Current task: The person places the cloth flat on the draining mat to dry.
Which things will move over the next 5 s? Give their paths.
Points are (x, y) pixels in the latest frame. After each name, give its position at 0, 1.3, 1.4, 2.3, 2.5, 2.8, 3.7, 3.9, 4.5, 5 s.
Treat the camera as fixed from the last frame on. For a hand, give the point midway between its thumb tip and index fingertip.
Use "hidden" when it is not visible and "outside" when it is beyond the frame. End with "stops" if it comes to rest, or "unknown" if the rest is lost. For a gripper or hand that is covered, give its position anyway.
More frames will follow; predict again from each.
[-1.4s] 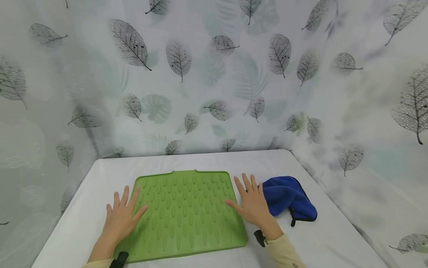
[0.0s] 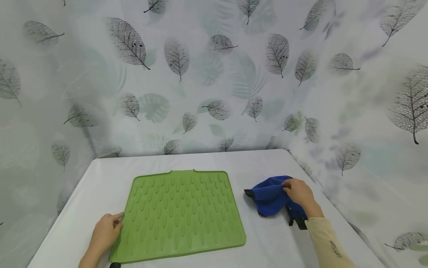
blue cloth with black trim: (276, 197) (237, 179) (230, 179) (182, 186) stops
left hand: (123, 219) (123, 218) (123, 218) (123, 217) (123, 216) (123, 216) (148, 210) (157, 209) (161, 202) (158, 197)
right hand: (285, 188) (241, 155) (233, 154) (186, 165) (185, 170) (191, 168) (200, 196) (196, 202) (189, 207) (188, 209)

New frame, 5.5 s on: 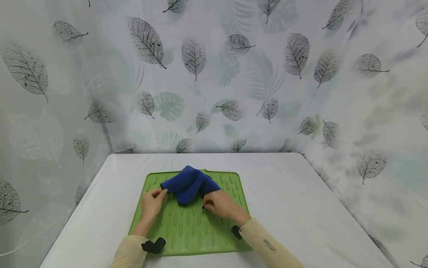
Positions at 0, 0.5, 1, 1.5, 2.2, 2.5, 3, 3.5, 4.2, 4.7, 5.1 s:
blue cloth with black trim: (191, 185) (190, 185) (189, 185) (189, 194) (192, 210) (191, 210) (191, 209) (191, 209) (189, 206) (196, 203) (196, 205)
left hand: (167, 192) (165, 189) (160, 185) (150, 180) (150, 212) (149, 204) (150, 195) (154, 195) (153, 182) (155, 184) (157, 199)
right hand: (206, 207) (211, 203) (219, 200) (245, 202) (246, 240) (241, 216) (221, 182) (217, 184) (227, 175) (232, 170) (233, 178)

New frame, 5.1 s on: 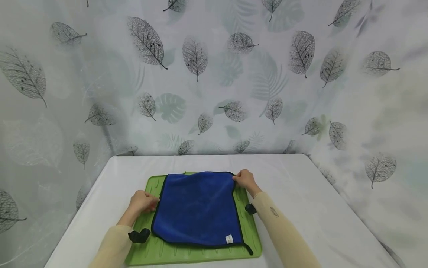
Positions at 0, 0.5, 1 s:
left hand: (158, 203) (158, 223) (155, 240)
right hand: (237, 181) (240, 206) (248, 247)

